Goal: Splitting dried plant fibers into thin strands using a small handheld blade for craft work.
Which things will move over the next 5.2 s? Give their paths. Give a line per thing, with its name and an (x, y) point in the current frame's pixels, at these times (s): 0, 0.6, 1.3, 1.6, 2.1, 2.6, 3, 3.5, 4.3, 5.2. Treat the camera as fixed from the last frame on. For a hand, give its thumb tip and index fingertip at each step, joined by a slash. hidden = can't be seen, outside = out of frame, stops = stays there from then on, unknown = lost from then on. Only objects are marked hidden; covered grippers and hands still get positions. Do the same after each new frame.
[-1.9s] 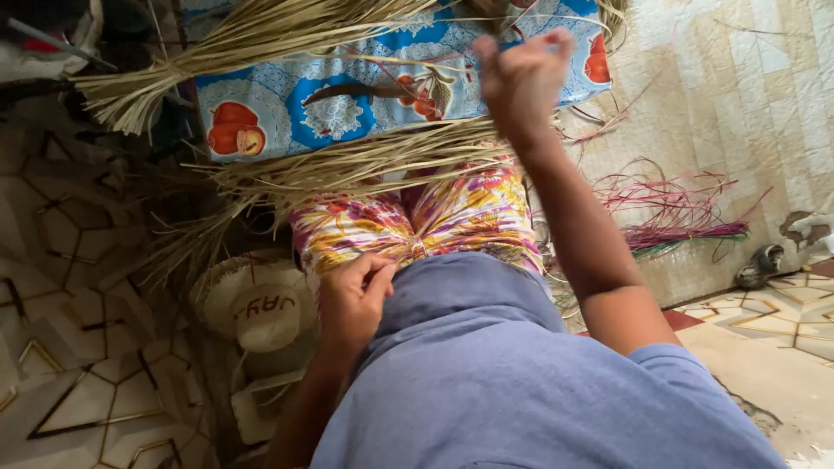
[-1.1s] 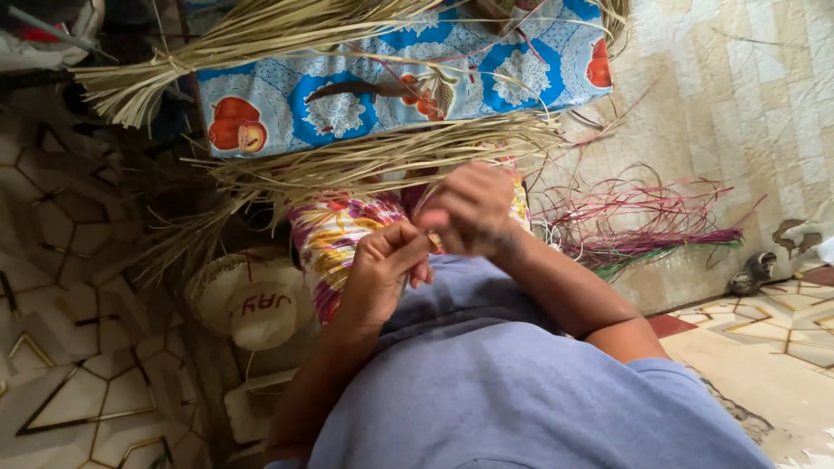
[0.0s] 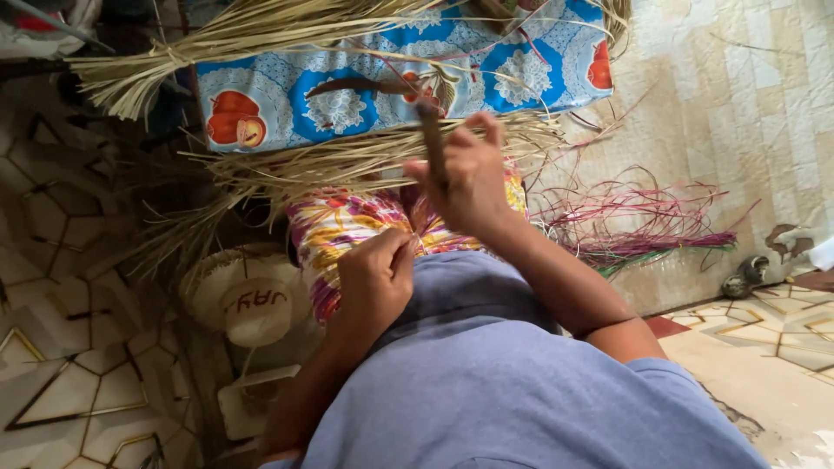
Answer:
dark flat scraping blade: (433, 146) (490, 33) (459, 61) stops
pale dried fiber strand: hidden (421, 193) (373, 143) (376, 227) (272, 102) (297, 194) (276, 191) (320, 171) (345, 193) (334, 193)
left hand: (413, 240)/(411, 251) (377, 272)/(375, 297) (370, 175)/(380, 173) (365, 187)/(377, 188) (279, 216)/(295, 208) (339, 190)/(347, 217) (222, 185)/(241, 201) (365, 186)/(367, 193) (324, 173)/(331, 181) (272, 166)/(276, 164)
right hand: (406, 165)/(438, 181) (474, 47)/(496, 86) (381, 196)/(370, 192) (375, 221)/(376, 229) (410, 197)/(400, 206) (392, 235)/(404, 241) (511, 197)/(531, 181) (380, 211)/(382, 212) (454, 226)/(463, 239) (466, 231)/(470, 241)

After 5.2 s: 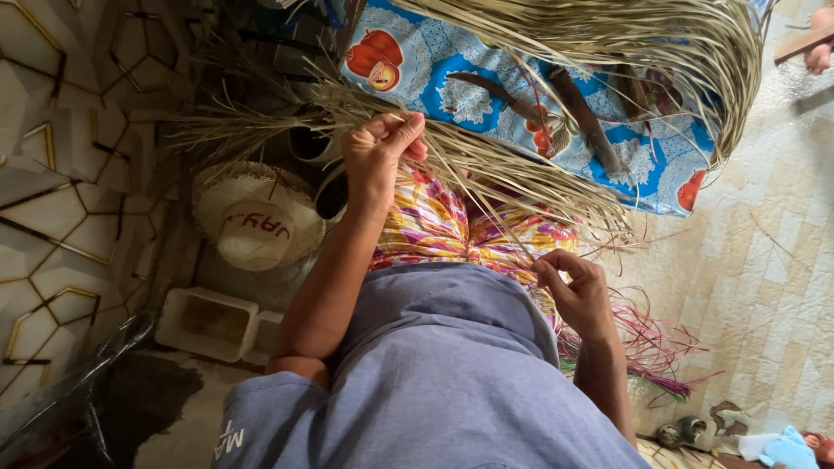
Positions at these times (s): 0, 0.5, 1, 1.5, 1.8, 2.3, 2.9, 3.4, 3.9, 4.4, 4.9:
dark flat scraping blade: (585, 121) (585, 121) (585, 121) (585, 121) (585, 121) (585, 121) (585, 121) (585, 121) (585, 121) (591, 112) (650, 108)
pale dried fiber strand: (450, 169) (457, 171) (454, 160) (494, 180) (499, 179) (451, 159) (448, 159) (477, 174) hidden hidden hidden
left hand: (422, 117)/(421, 117) (440, 123)/(436, 127) (413, 102)/(409, 103) (474, 172)/(472, 175) (489, 155)/(491, 162) (413, 127)/(416, 138) (353, 100)/(357, 109) (324, 115)/(314, 106) (310, 122)/(297, 104) (319, 140)/(322, 132) (330, 145)/(334, 135)
right hand: (536, 263)/(533, 274) (530, 243)/(523, 220) (520, 216)/(513, 223) (533, 205)/(532, 215) (527, 211)/(524, 220) (551, 206)/(548, 207) (590, 222)/(587, 234) (634, 222)/(637, 225) (601, 148)/(598, 143) (593, 128)/(605, 101) (655, 122)/(645, 121)

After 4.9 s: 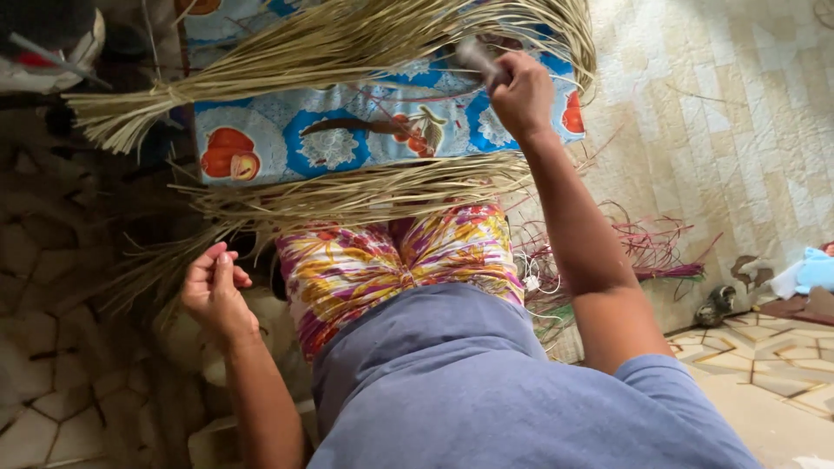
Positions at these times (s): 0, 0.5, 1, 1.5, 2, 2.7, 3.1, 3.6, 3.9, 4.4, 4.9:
dark flat scraping blade: (490, 68) (475, 63) (482, 78) (606, 64) (362, 220) (520, 134) (411, 209) (425, 210) (407, 213) (447, 136) (518, 80)
pale dried fiber strand: hidden hidden hidden hidden (365, 124) (299, 189) (343, 207) (393, 227) (420, 239) (428, 220) (431, 217)
left hand: (223, 256)/(222, 245) (234, 258)/(234, 249) (238, 257)/(240, 249) (235, 257)/(237, 248) (330, 208)/(349, 203) (60, 259)/(70, 251) (327, 236)/(326, 230) (388, 226)/(389, 225) (406, 232)/(400, 235) (408, 285)/(404, 303) (369, 332)/(374, 345)
right hand: (501, 78)/(492, 82) (457, 54)/(456, 63) (463, 57)/(457, 58) (615, 26)/(607, 24) (377, 216)/(363, 218) (504, 134)/(501, 135) (425, 195)/(417, 198) (411, 205)/(401, 195) (384, 208)/(409, 219) (435, 126)/(436, 152) (497, 60)/(505, 96)

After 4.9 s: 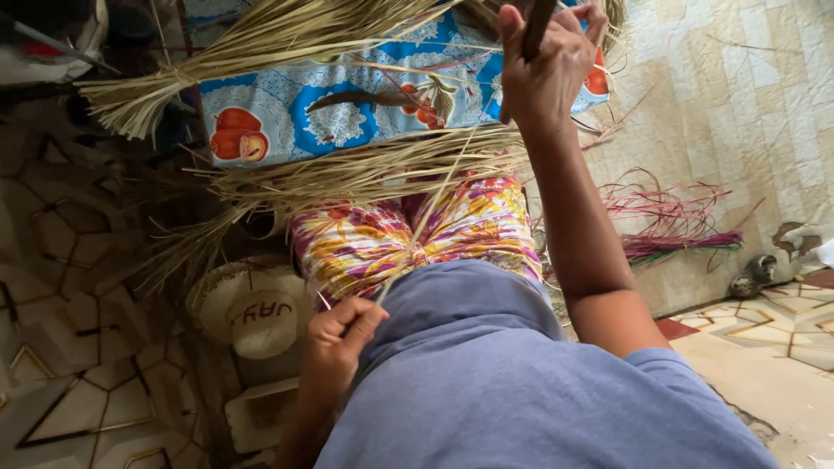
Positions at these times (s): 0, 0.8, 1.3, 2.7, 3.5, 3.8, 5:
dark flat scraping blade: (533, 36) (505, 170) (577, 74) (556, 96) (456, 166) (473, 143) (534, 54)
pale dried fiber strand: (439, 193) (439, 218) (434, 190) (423, 192) (405, 229) (313, 178) (439, 194)
left hand: (379, 311)/(385, 325) (405, 277)/(416, 284) (372, 292)/(381, 300) (366, 286)/(356, 307) (401, 250)/(405, 248) (374, 255)/(375, 276) (376, 280)/(367, 306)
right hand: (508, 15)/(519, 56) (439, 150)/(443, 103) (567, 22)/(545, 69) (530, 96)/(527, 115) (426, 192)/(428, 200) unknown

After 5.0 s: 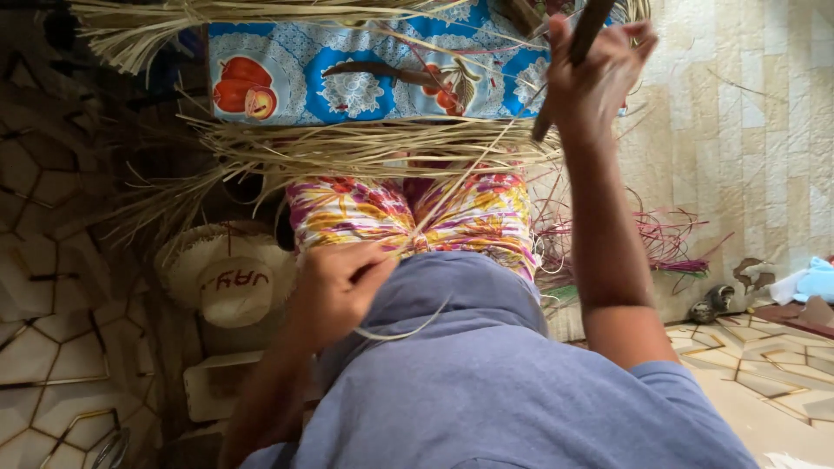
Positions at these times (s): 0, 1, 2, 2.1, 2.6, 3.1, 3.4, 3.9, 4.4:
dark flat scraping blade: (576, 50) (549, 241) (634, 47) (617, 36) (425, 166) (549, 63) (439, 119) (417, 145) (557, 39)
pale dried fiber strand: (463, 179) (442, 153) (466, 171) (439, 173) (471, 106) (506, 105) (523, 105) (512, 123) (461, 170)
left hand: (389, 259)/(377, 284) (380, 201)/(398, 214) (368, 283)/(372, 289) (330, 276)/(331, 295) (404, 213)/(403, 202) (264, 276)/(273, 274) (319, 198)/(295, 164) (421, 210)/(411, 219) (369, 285)/(362, 310)
right hand: (554, 20)/(571, 68) (522, 260)/(457, 185) outside/(593, 41) outside/(586, 21) (386, 173)/(418, 188) (526, 26)/(535, 78) (419, 108)/(426, 132) (399, 147)/(418, 157) (528, 4)/(543, 46)

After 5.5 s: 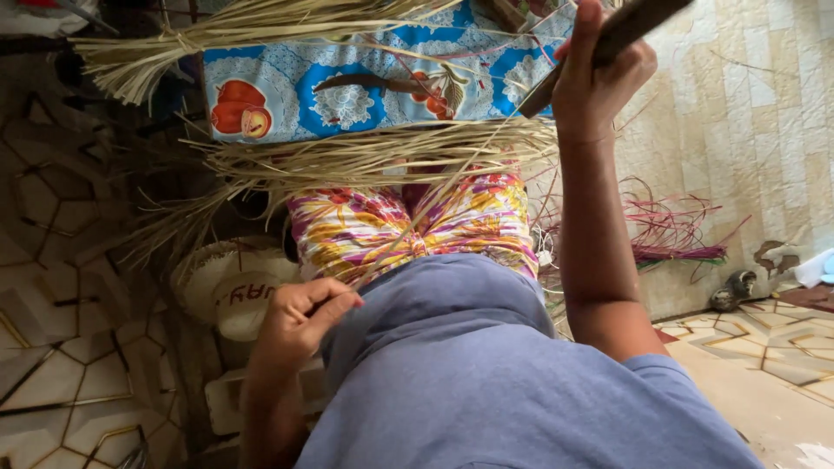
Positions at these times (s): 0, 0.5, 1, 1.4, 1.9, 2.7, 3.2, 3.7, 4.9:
dark flat scraping blade: (606, 46) (408, 186) (521, 77) (408, 150) (462, 114) (463, 265) (618, 70) (426, 180) (410, 163)
pale dried fiber strand: (450, 185) (484, 86) (439, 152) (508, 113) (437, 199) (477, 135) (473, 124) (469, 114) (491, 108)
left hand: (357, 294)/(366, 306) (397, 229)/(396, 235) (293, 269)/(297, 267) (417, 214)/(403, 208) (427, 252)/(429, 265) (407, 245)/(421, 243) (371, 292)/(376, 305) (408, 221)/(399, 231) (410, 214)/(404, 216)
right hand: (579, 12)/(556, 65) (371, 190)/(410, 204) (499, 48)/(513, 98) (380, 152)/(414, 180) (429, 89)/(454, 124) (412, 261)/(394, 234) (592, 35)/(579, 65) (389, 184)/(415, 196) (381, 164)/(410, 181)

